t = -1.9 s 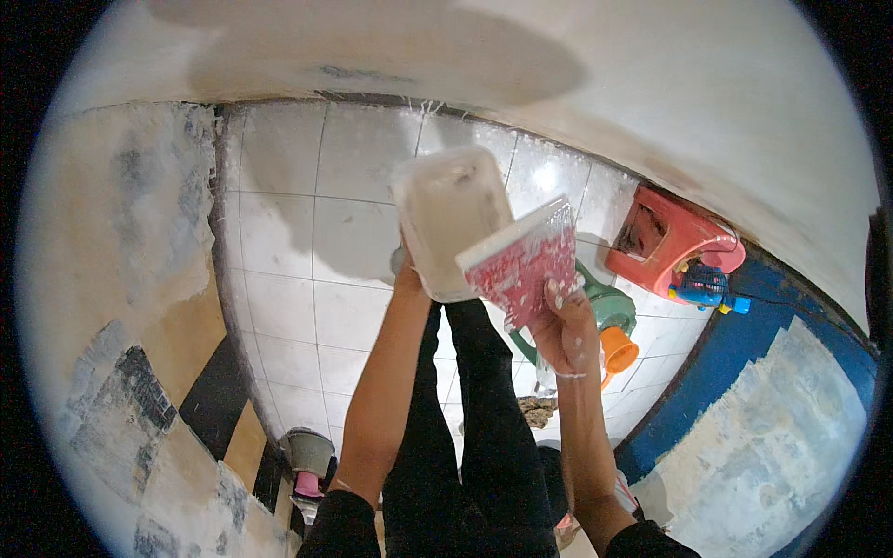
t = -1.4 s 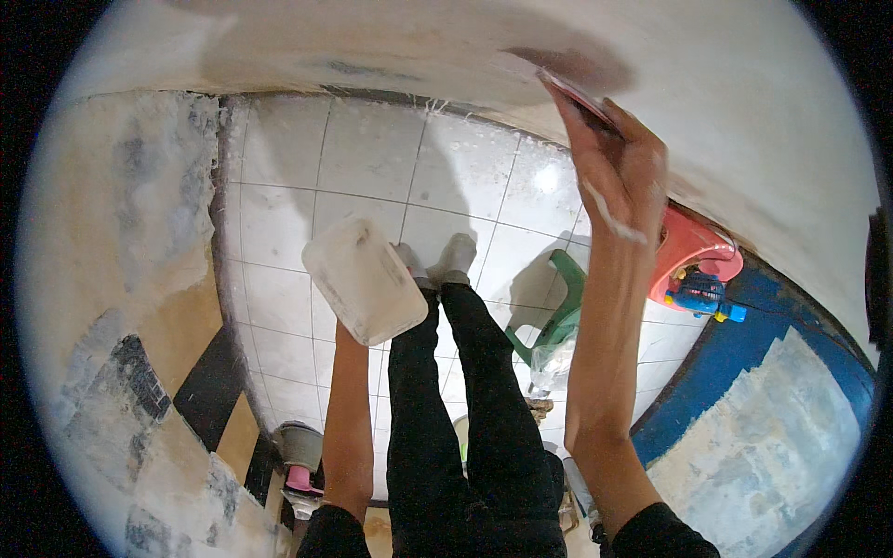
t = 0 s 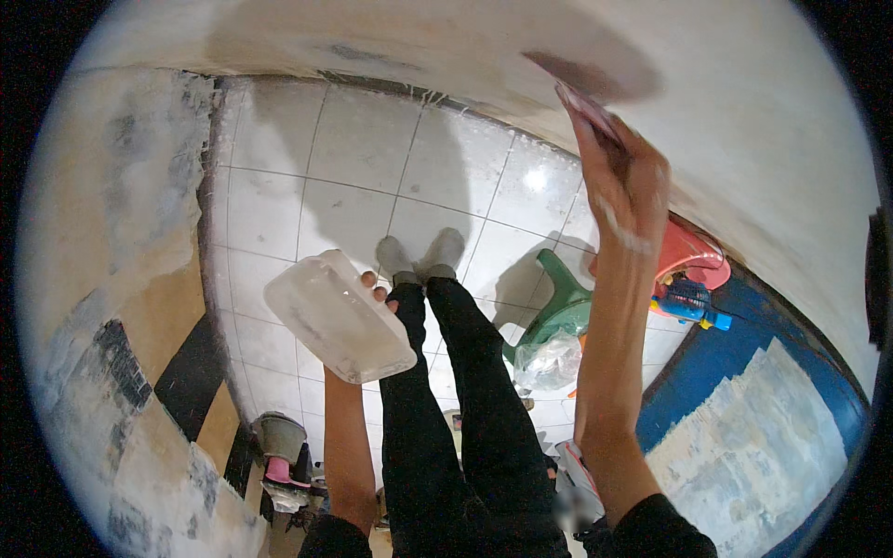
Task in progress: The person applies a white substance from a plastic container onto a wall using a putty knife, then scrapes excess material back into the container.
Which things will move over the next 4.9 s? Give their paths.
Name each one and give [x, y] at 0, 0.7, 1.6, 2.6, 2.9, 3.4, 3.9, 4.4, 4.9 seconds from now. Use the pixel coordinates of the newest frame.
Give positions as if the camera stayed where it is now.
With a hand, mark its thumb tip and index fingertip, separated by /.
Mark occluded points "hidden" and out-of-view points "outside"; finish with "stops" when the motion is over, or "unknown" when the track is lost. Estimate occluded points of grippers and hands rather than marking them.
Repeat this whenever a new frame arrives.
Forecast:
white plastic container: [339, 317] [339, 311] [344, 315] [267, 327] [274, 302] hidden hidden hidden hidden
red putty knife: [589, 112] [531, 133] [524, 121] [521, 45] [489, 90] [313, 276] [270, 284] [325, 258] [407, 120]
left hand: [317, 309]/[340, 273] [320, 296]/[345, 265] [319, 305]/[353, 272] [245, 309]/[278, 280] [248, 283]/[288, 259] unknown
right hand: [600, 115]/[585, 88] [570, 129]/[549, 103] [562, 121]/[543, 96] [528, 70]/[518, 50] [496, 81]/[488, 71] [343, 310]/[371, 273] [279, 292]/[296, 277] [354, 287]/[356, 275] [440, 124]/[419, 110]

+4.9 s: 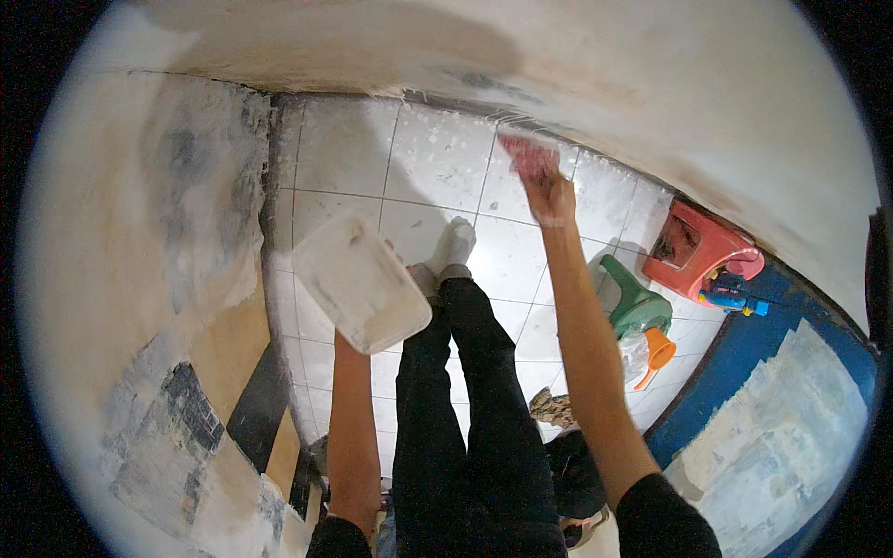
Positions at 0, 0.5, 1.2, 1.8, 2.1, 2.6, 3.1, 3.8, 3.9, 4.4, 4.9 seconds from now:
white plastic container: hidden [374, 297] [362, 313] [368, 311] [377, 304] [385, 298] [373, 308] [384, 310] [388, 308] [457, 325] [559, 389]
red putty knife: [529, 153] [529, 142] [529, 112] [532, 139] [540, 117] [564, 120] [573, 131] [546, 145] [553, 118] [599, 317] [597, 435]
right hand: [563, 159]/[537, 144] [560, 132]/[535, 118] [551, 107]/[533, 98] [544, 146]/[533, 133] [539, 116]/[539, 102] [577, 121]/[568, 109] [585, 137]/[579, 119] [566, 132]/[550, 120] [571, 111]/[560, 103] [630, 343]/[625, 327] [603, 449]/[611, 447]

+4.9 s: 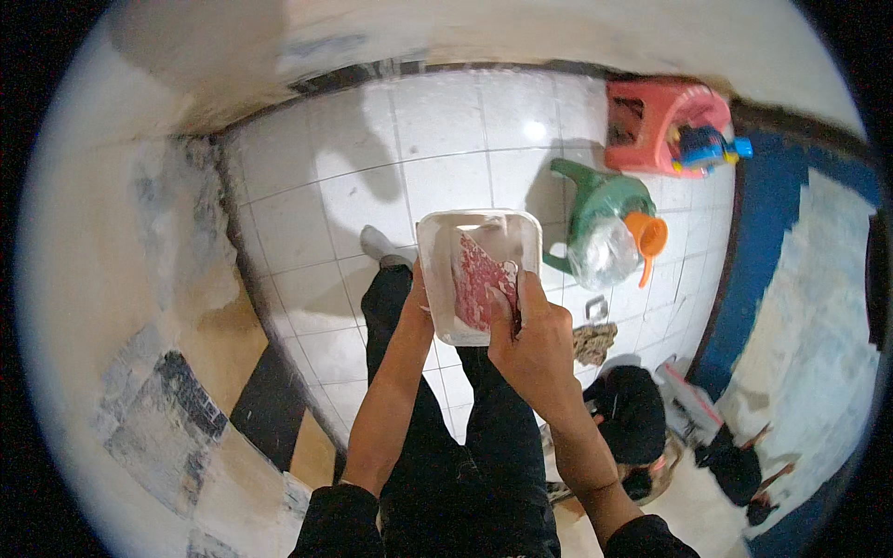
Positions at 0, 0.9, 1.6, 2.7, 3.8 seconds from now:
white plastic container: [479, 272] [641, 307] [634, 266] [657, 265] [676, 280]
red putty knife: [483, 282] [682, 318] [639, 268] [661, 268] [679, 282]
orange water dipper: [646, 234] [646, 234] [646, 234] [717, 300] [719, 306]
left hand: [426, 240]/[456, 233] [631, 283]/[630, 279] [633, 247]/[620, 241] [652, 250]/[645, 246] [672, 260]/[666, 259]
right hand: [505, 303]/[519, 299] [686, 327]/[691, 327] [665, 274]/[661, 275] [690, 319]/[684, 319] [695, 324]/[689, 325]

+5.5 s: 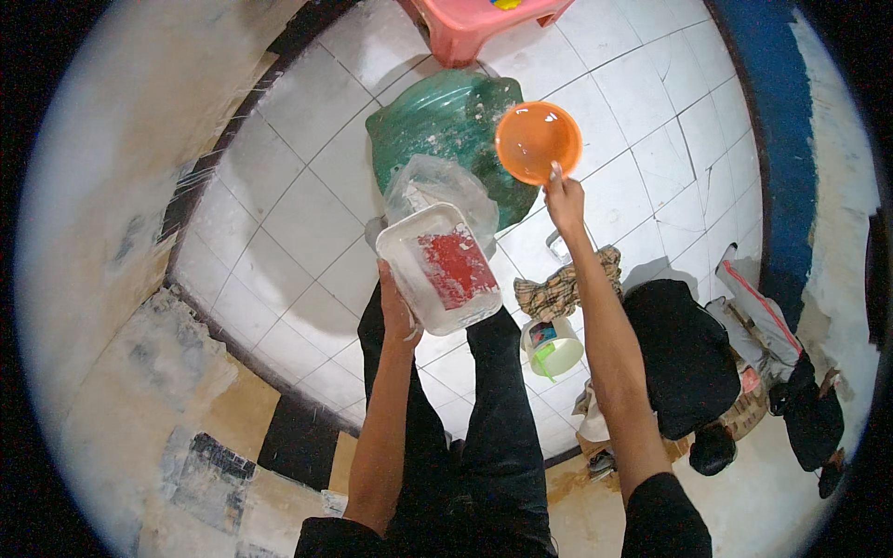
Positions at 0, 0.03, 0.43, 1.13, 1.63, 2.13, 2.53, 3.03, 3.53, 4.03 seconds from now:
white plastic container: [438, 268] [433, 273] [408, 303] [427, 363] [364, 508] [208, 518] [177, 489] [152, 504] [83, 452] [62, 427]
red putty knife: [453, 266] [447, 270] [422, 299] [433, 443] outside outside outside hidden hidden hidden
orange water dipper: [539, 142] [529, 138] [482, 136] [465, 156] stops
left hand: [378, 263]/[406, 244] [373, 268]/[401, 248] [346, 296]/[375, 276] [332, 374]/[381, 315] [259, 509]/[297, 443] [171, 500]/[177, 477] [156, 480]/[151, 454] [132, 489]/[121, 465] [85, 460]/[69, 413] unknown
right hand: [552, 165]/[547, 194] [544, 160]/[541, 189] [500, 153]/[498, 182] [479, 456]/[496, 423] outside outside outside unknown

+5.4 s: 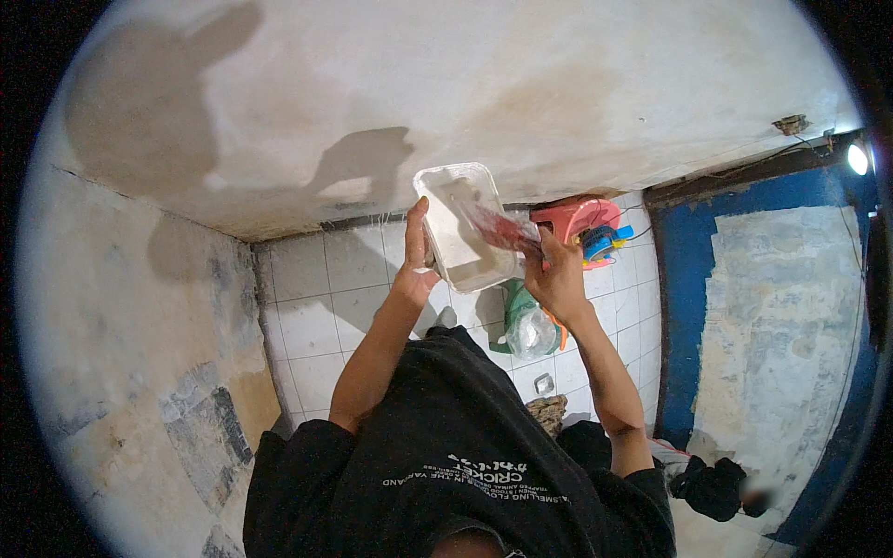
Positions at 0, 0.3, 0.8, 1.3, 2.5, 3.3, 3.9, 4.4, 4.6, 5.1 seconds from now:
red putty knife: [498, 226] [495, 194] [502, 232] [498, 221] [449, 228] [450, 231] [438, 232] [446, 219] [483, 201] [465, 231]
left hand: [424, 197]/[459, 190] [430, 199]/[465, 198] [425, 207]/[457, 198] [422, 219]/[457, 207] [408, 232]/[439, 217] [413, 237]/[437, 220] [419, 217]/[438, 207] [421, 212]/[446, 205] [424, 209]/[449, 203] [413, 212]/[443, 204]
right hand: [533, 248]/[526, 232] [540, 217]/[532, 199] [532, 261]/[532, 249] [516, 247]/[515, 234] [461, 262]/[466, 228] [468, 259]/[469, 228] [444, 243]/[453, 226] [461, 237]/[465, 229] [488, 227]/[498, 212] [480, 241]/[481, 234]

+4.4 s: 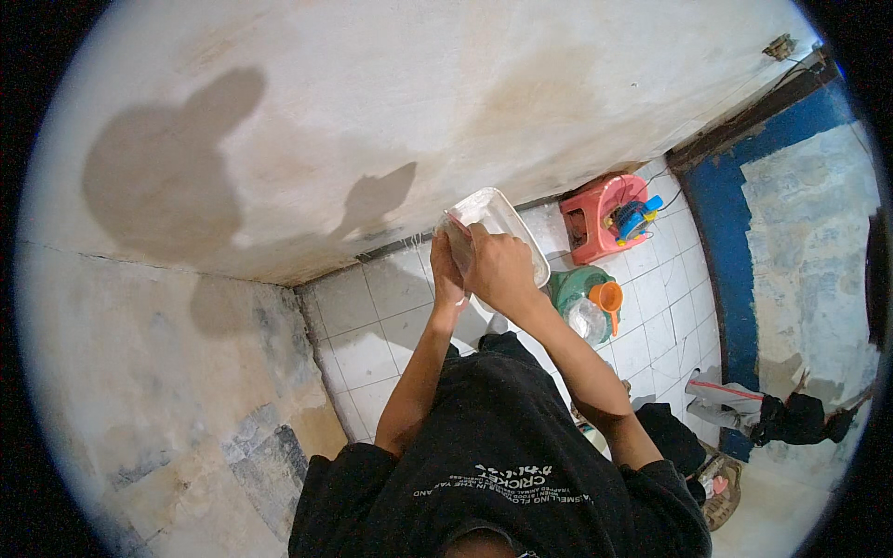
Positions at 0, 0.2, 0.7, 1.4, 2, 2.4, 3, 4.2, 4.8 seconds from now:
white plastic container: [495, 239] [485, 249] [478, 245] [475, 254] [489, 255] [489, 256] [488, 259] [485, 264] [482, 266]
red putty knife: [459, 237] [492, 213] [480, 245] [484, 243] [492, 248] [500, 252] [505, 241] [494, 256] [483, 264]
left hand: [438, 234]/[461, 222] [440, 231]/[464, 219] [430, 235]/[458, 221] [430, 243]/[454, 230] [442, 241]/[465, 229] [441, 243]/[460, 233] [442, 246]/[462, 235] [436, 255]/[454, 243] [433, 257]/[451, 242]
right hand: [476, 252]/[480, 243] [501, 237]/[508, 220] [497, 252]/[496, 244] [501, 251]/[507, 246] [509, 255]/[515, 244] [512, 264]/[516, 254] [521, 249]/[526, 243] [511, 261]/[516, 257] [499, 272]/[505, 267]

